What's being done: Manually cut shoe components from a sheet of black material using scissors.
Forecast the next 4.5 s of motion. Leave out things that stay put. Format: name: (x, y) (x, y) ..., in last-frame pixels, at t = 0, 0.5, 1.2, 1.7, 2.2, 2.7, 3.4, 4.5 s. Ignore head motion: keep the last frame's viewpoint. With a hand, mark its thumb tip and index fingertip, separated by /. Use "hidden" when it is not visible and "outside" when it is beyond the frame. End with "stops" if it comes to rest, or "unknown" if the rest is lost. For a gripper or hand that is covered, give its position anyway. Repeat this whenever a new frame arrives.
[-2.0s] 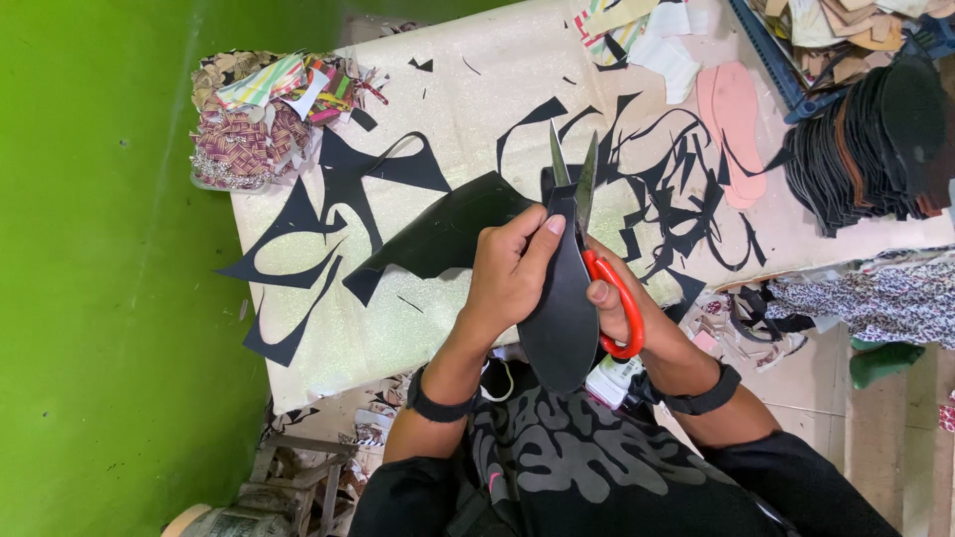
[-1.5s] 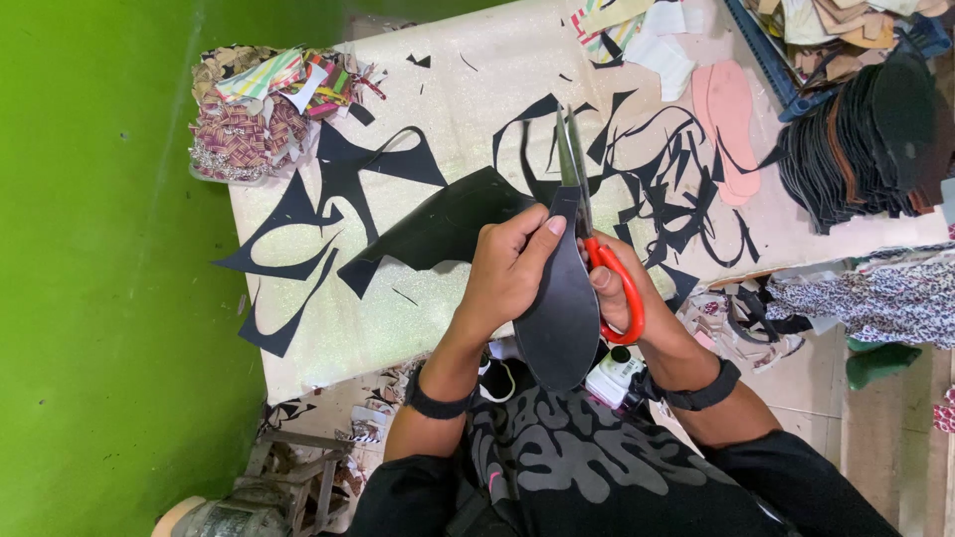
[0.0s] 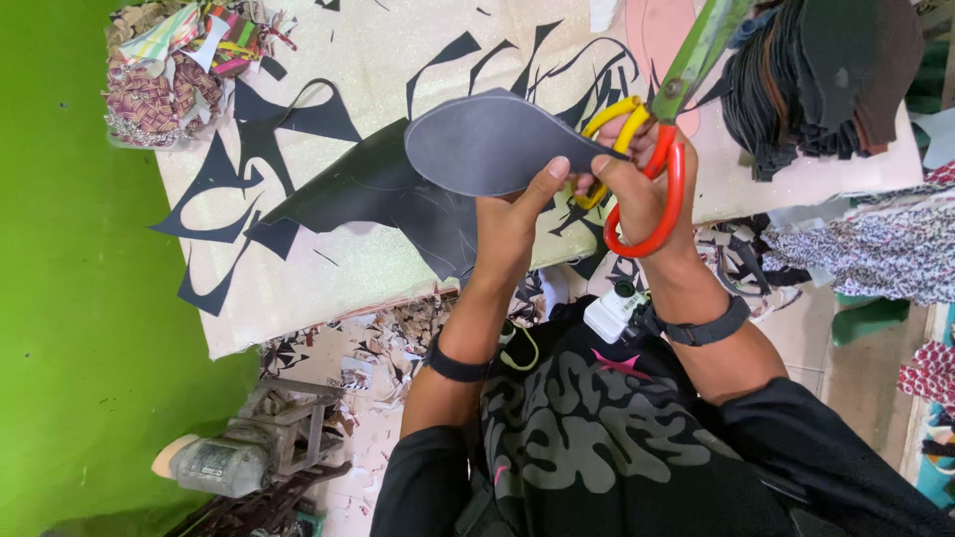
scissors with red and yellow handles: (661, 116) (656, 135) (585, 155) (570, 147) (573, 146) (581, 141) (583, 137) (606, 164)
black sole-shaped piece: (500, 146) (468, 145) (448, 119) (444, 118) (447, 124) (445, 116) (458, 112) (422, 116)
left hand: (562, 168)/(557, 149) (565, 126)/(548, 106) (546, 85)/(532, 93) (543, 83)/(531, 107) (547, 81)/(539, 96) (555, 77)/(547, 93) (563, 82)/(553, 106) (519, 102)/(521, 101)
right hand: (606, 157)/(612, 131) (624, 183)/(609, 156) (567, 204)/(545, 163) (547, 203)/(534, 157) (564, 187)/(547, 173) (576, 190)/(547, 158) (570, 186)/(555, 154) (598, 192)/(630, 167)

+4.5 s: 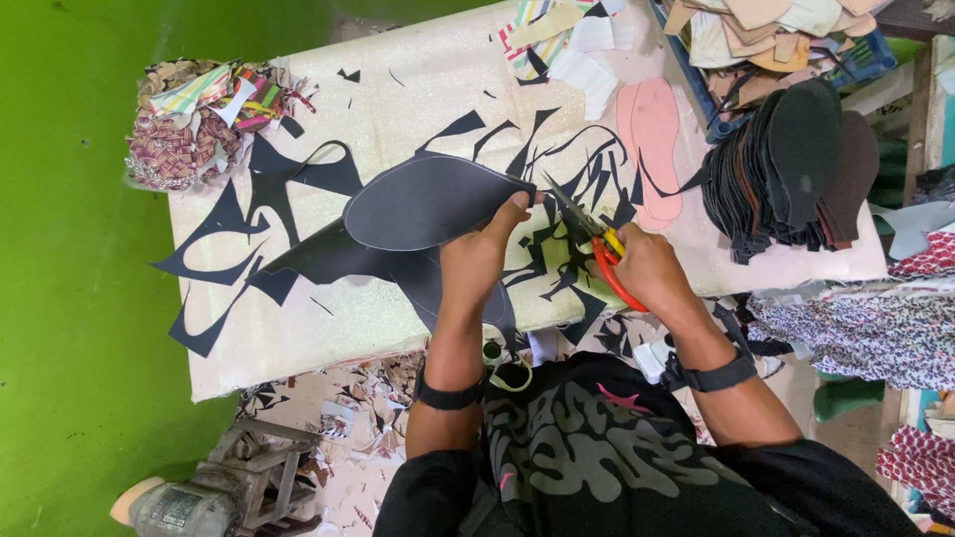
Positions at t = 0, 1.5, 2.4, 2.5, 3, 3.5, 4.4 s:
scissors with red and yellow handles: (598, 239) (797, 209) (594, 247) (591, 248) (587, 247) (582, 253) (584, 255)
black sole-shaped piece: (430, 201) (482, 125) (494, 117) (490, 120) (479, 121) (477, 121) (486, 128)
left hand: (519, 195)/(520, 192) (516, 198)/(492, 171) (556, 188)/(509, 159) (555, 188)/(511, 163) (550, 188)/(511, 169) (550, 190)/(512, 165) (556, 201)/(531, 167)
right hand: (590, 264)/(621, 242) (759, 235)/(826, 202) (605, 297)/(578, 248) (602, 297)/(573, 248) (599, 300)/(568, 250) (603, 310)/(558, 268) (610, 309)/(550, 259)

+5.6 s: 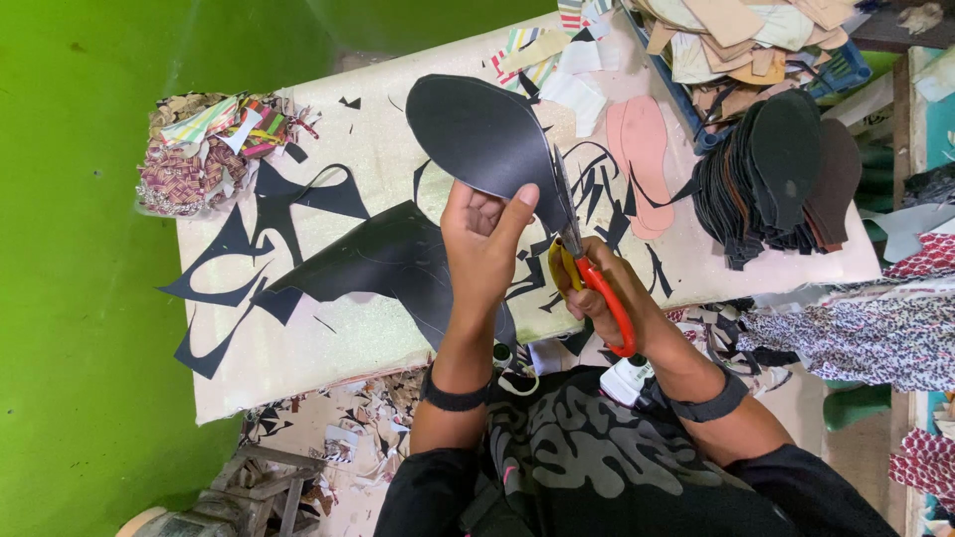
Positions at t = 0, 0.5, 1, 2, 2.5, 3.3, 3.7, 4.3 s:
black sole-shaped piece: (486, 143) (482, 144) (486, 153) (494, 162) (496, 163) (500, 167) (501, 164) (467, 179)
left hand: (537, 195)/(513, 161) (532, 190)/(523, 180) (537, 203)/(531, 192) (554, 215)/(541, 197) (558, 218)/(547, 201) (564, 222)/(555, 210) (564, 218)/(554, 207) (520, 195)/(509, 180)
right hand: (580, 301)/(562, 265) (592, 296)/(558, 263) (596, 298)/(557, 263) (608, 316)/(552, 257) (605, 312)/(563, 248) (596, 304)/(562, 256) (583, 295)/(563, 261) (613, 305)/(563, 250)

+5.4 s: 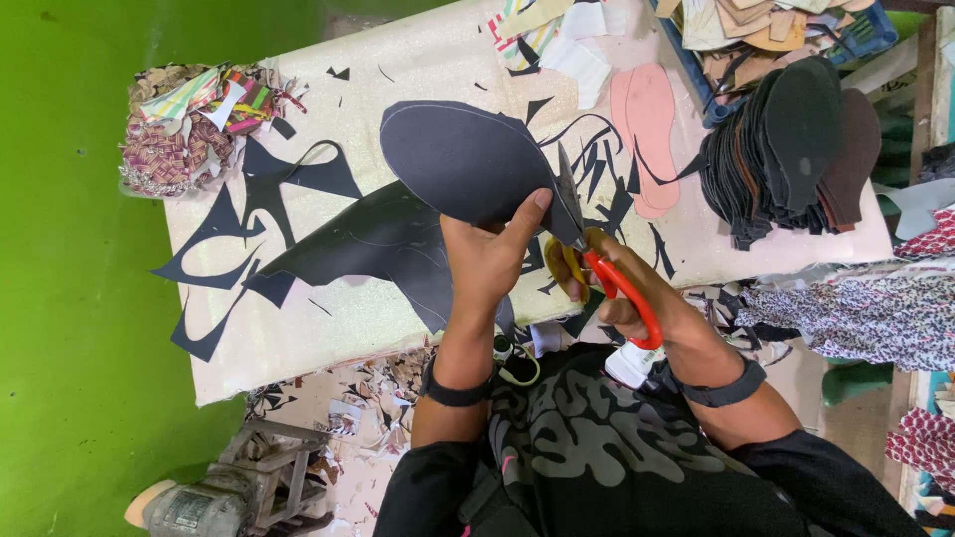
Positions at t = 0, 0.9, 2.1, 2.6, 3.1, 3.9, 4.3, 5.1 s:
scissors with red and yellow handles: (583, 248) (587, 249) (622, 243) (631, 249) (601, 288) (566, 261) (562, 260) (585, 265)
black sole-shaped piece: (472, 166) (482, 172) (439, 178) (450, 169) (463, 182) (470, 210) (453, 211) (418, 219)
left hand: (544, 194)/(524, 172) (553, 201)/(538, 181) (497, 195)/(475, 176) (485, 190)/(484, 206) (509, 205)/(508, 203) (520, 227)/(511, 220) (505, 226)/(495, 216) (464, 241)/(439, 216)
right hand: (618, 315)/(559, 263) (619, 323)/(553, 244) (595, 319)/(634, 222) (603, 316)/(645, 228) (628, 349)/(590, 304) (592, 309)/(545, 264) (588, 306)/(556, 272) (583, 287)/(610, 264)

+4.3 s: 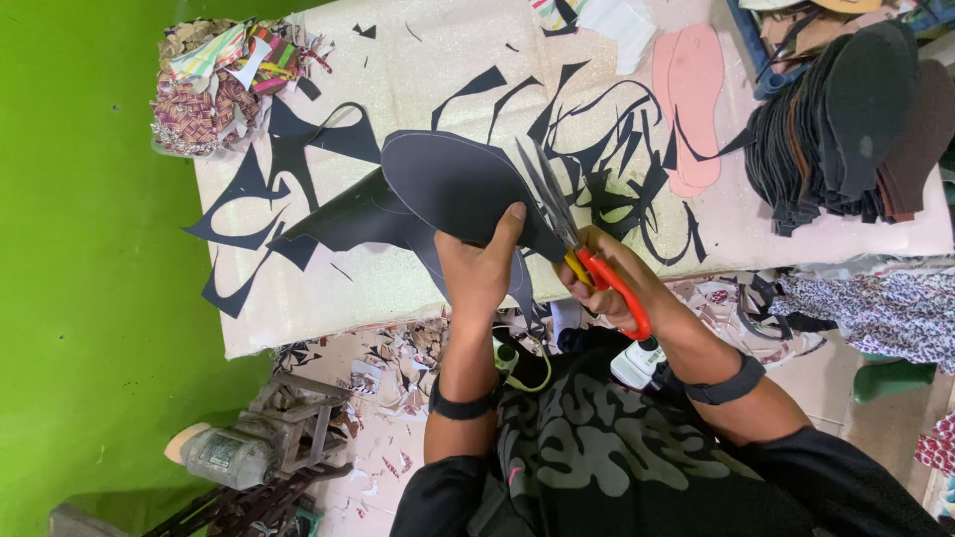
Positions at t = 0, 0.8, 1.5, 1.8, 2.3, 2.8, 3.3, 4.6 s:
scissors with red and yellow handles: (577, 248) (602, 252) (522, 218) (495, 204) (465, 202) (391, 221) (369, 209) (362, 219)
black sole-shaped piece: (463, 189) (426, 196) (323, 206) (302, 195) (273, 180) (269, 160) (264, 146) (276, 163)
left hand: (518, 208)/(508, 197) (473, 222)/(448, 194) (335, 213)/(336, 196) (316, 215)/(321, 198) (285, 207)/(267, 164) (295, 170)/(258, 139) (298, 165)/(258, 127) (313, 174)/(314, 167)
right hand: (600, 300)/(570, 258) (598, 276)/(629, 253) (502, 264)/(508, 212) (479, 248)/(490, 192) (456, 245)/(465, 200) (369, 259)/(395, 211) (347, 246)/(374, 216) (338, 253)/(375, 225)

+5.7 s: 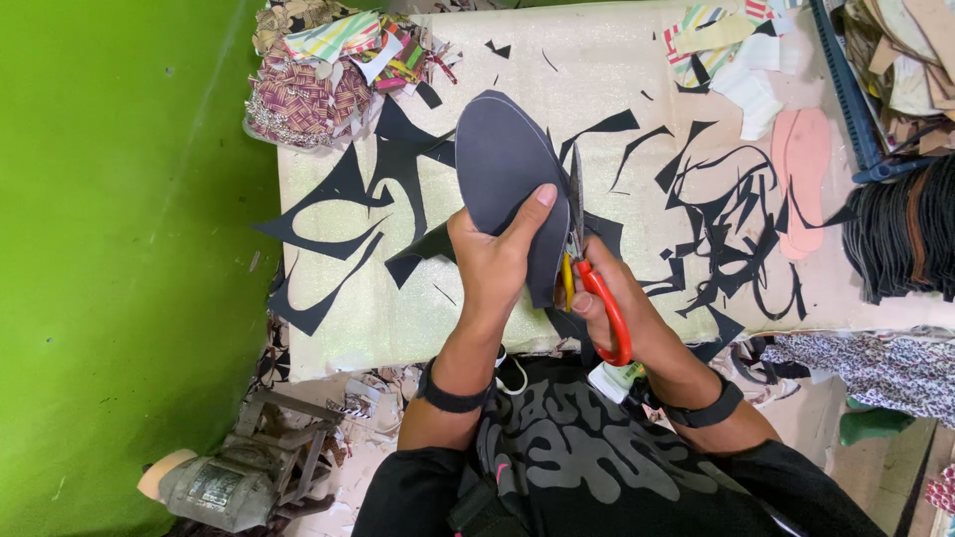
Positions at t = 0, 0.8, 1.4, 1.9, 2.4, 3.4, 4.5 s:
black sole-shaped piece: (513, 182) (523, 190) (533, 193) (539, 201) (542, 204) (538, 209) (541, 212)
left hand: (545, 190)/(543, 189) (553, 197)/(550, 198) (564, 209)/(560, 212) (567, 219)/(567, 220) (569, 222)/(568, 225) (561, 203)/(555, 203) (568, 205)/(564, 206)
right hand: (577, 298)/(558, 257) (580, 297)/(555, 254) (590, 303)/(566, 272) (595, 300)/(572, 273) (598, 301)/(568, 262) (592, 307)/(570, 270) (601, 299)/(562, 255)

